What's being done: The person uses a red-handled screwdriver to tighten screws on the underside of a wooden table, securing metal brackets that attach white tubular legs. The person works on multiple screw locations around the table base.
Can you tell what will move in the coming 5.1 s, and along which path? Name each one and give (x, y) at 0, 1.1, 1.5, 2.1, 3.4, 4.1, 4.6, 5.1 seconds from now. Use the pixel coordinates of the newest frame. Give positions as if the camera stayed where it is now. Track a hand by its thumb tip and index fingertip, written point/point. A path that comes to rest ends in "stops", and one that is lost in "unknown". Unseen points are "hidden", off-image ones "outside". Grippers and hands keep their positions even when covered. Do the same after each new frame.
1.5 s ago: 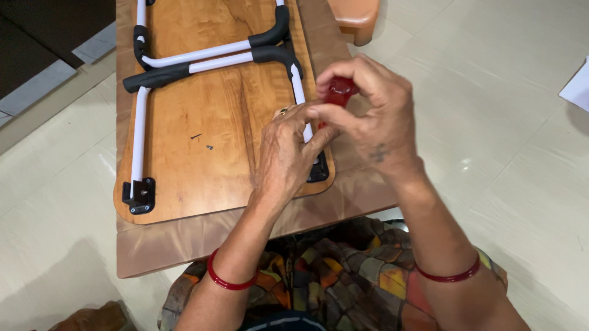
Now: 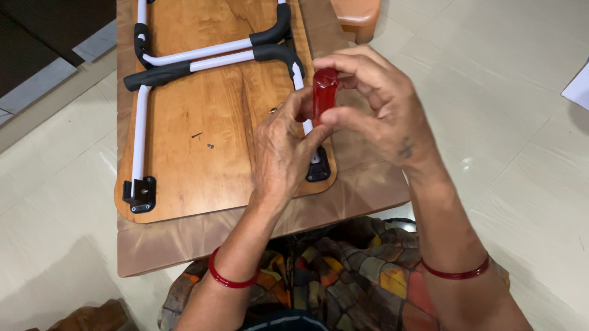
red-handled screwdriver: (323, 106) (335, 108) (334, 106) (329, 108) (256, 140) (254, 139) (278, 130) (402, 67)
left hand: (334, 122)/(317, 86) (339, 130)/(325, 93) (341, 135)/(325, 87) (341, 130)/(313, 60) (214, 161)/(218, 146) (209, 154)/(214, 149) (217, 149)/(216, 147) (302, 158)/(303, 152)
right hand: (320, 118)/(318, 65) (322, 123)/(316, 68) (317, 122)/(320, 79) (317, 128)/(315, 89) (243, 147)/(241, 118) (246, 160)/(246, 141) (265, 143)/(265, 134) (381, 74)/(392, 56)

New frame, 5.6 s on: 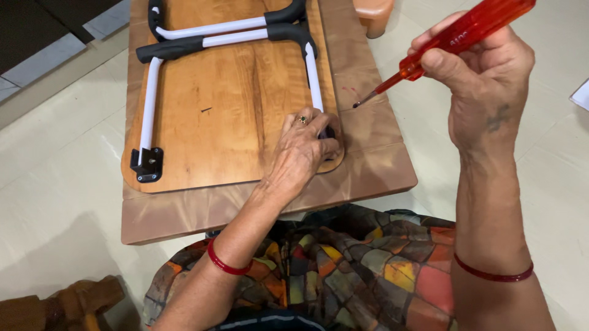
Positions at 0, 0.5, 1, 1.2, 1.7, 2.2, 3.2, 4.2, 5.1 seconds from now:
red-handled screwdriver: (445, 48) (442, 50) (438, 51) (437, 52) (431, 54) (413, 69) (377, 92) (375, 93) (360, 99)
left hand: (335, 156)/(338, 154) (331, 155)/(337, 149) (332, 152)/(337, 147) (331, 154)/(333, 152) (333, 157)/(337, 154) (326, 150)/(329, 140) (315, 144)/(330, 126) (319, 146)/(331, 127) (345, 136)/(343, 121)
right hand: (425, 50)/(433, 35) (421, 51)/(430, 38) (417, 54)/(424, 41) (416, 55)/(425, 42) (411, 59)/(420, 47) (391, 81)/(399, 70) (361, 108)/(363, 88) (360, 108)/(361, 91) (336, 116)/(345, 87)

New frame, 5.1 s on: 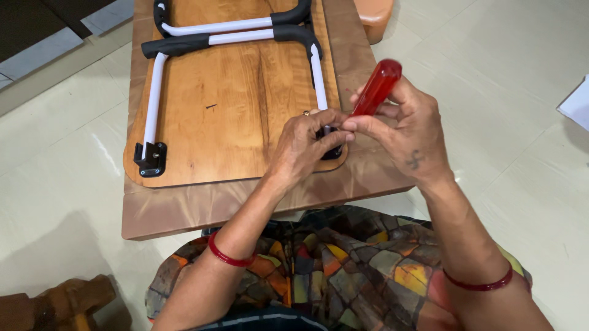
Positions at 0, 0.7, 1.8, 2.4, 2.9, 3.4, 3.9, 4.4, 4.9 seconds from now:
left hand: (351, 138)/(349, 124) (361, 133)/(358, 102) (363, 131)/(361, 97) (365, 135)/(360, 101) (363, 133)/(361, 95) (365, 135)/(361, 104) (367, 138)/(365, 111) (370, 143)/(364, 114) (368, 143)/(360, 107)
right hand: (346, 118)/(356, 90) (362, 106)/(376, 51) (381, 109)/(381, 64) (374, 102)/(379, 64) (372, 106)/(378, 65) (381, 112)/(377, 69) (385, 110)/(378, 71) (372, 114)/(383, 68) (369, 107)/(384, 81)

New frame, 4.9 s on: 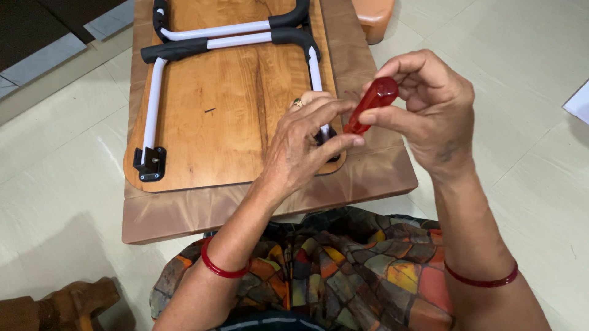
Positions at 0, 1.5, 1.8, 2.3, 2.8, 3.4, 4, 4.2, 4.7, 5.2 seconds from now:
red-handled screwdriver: (367, 110) (363, 119) (366, 115) (362, 111) (357, 100) (361, 113) stops
left hand: (363, 144)/(354, 108) (366, 146)/(361, 118) (363, 146)/(354, 116) (363, 139)/(354, 115) (356, 132)/(353, 102) (367, 142)/(356, 112) (368, 143)/(354, 111) (369, 140)/(354, 109) (366, 144)/(359, 105) (367, 144)/(357, 112)
right hand: (363, 108)/(377, 82) (366, 129)/(366, 82) (367, 116)/(372, 85) (371, 108)/(366, 81) (373, 95)/(368, 51) (370, 113)/(365, 77) (367, 123)/(363, 80) (353, 112)/(360, 81) (368, 120)/(357, 81) (347, 123)/(359, 84)

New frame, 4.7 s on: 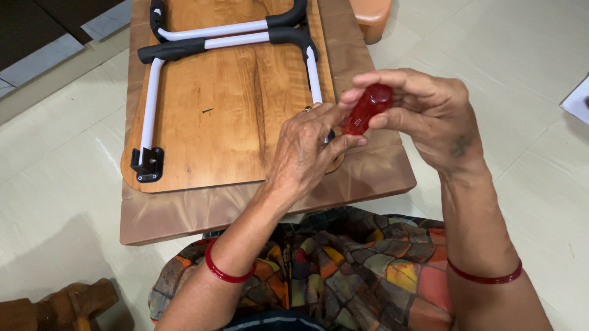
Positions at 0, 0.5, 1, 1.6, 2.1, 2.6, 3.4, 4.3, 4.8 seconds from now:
red-handled screwdriver: (362, 115) (360, 114) (364, 121) (361, 110) (359, 117) (363, 101) (366, 108) (354, 109) (373, 123)
left hand: (366, 144)/(359, 104) (367, 144)/(357, 111) (368, 151)/(357, 113) (362, 137)/(357, 103) (355, 143)/(352, 116) (359, 128)/(360, 105) (361, 132)/(364, 111) (366, 129)/(353, 101) (379, 146)/(359, 146)
right hand: (369, 119)/(357, 80) (348, 123)/(360, 83) (366, 125)/(374, 95) (370, 115)/(361, 75) (364, 121)/(363, 88) (363, 102)/(359, 51) (389, 105)/(369, 66) (349, 106)/(360, 79) (369, 132)/(338, 98)

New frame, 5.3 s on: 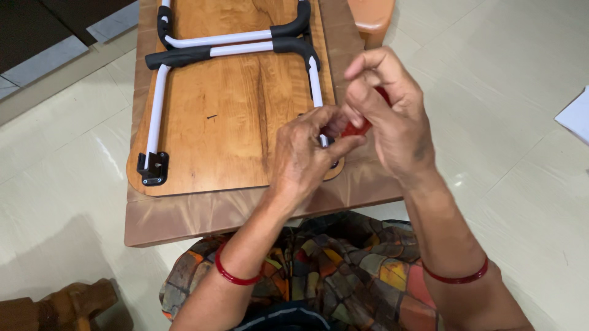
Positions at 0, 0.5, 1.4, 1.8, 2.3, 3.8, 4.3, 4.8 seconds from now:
red-handled screwdriver: (359, 123) (351, 122) (374, 126) (356, 117) (352, 116) (349, 124) stops
left hand: (364, 141)/(349, 119) (355, 140)/(341, 120) (364, 156)/(358, 122) (351, 133)/(356, 114) (351, 137)/(350, 112) (357, 146)/(352, 123) (351, 144)/(349, 120) (352, 144)/(350, 118)
right hand: (357, 81)/(349, 77) (358, 103)/(331, 87) (363, 127)/(344, 108) (349, 120)/(336, 80) (357, 122)/(346, 84) (354, 123)/(352, 93) (346, 126)/(343, 93) (341, 129)/(346, 96)

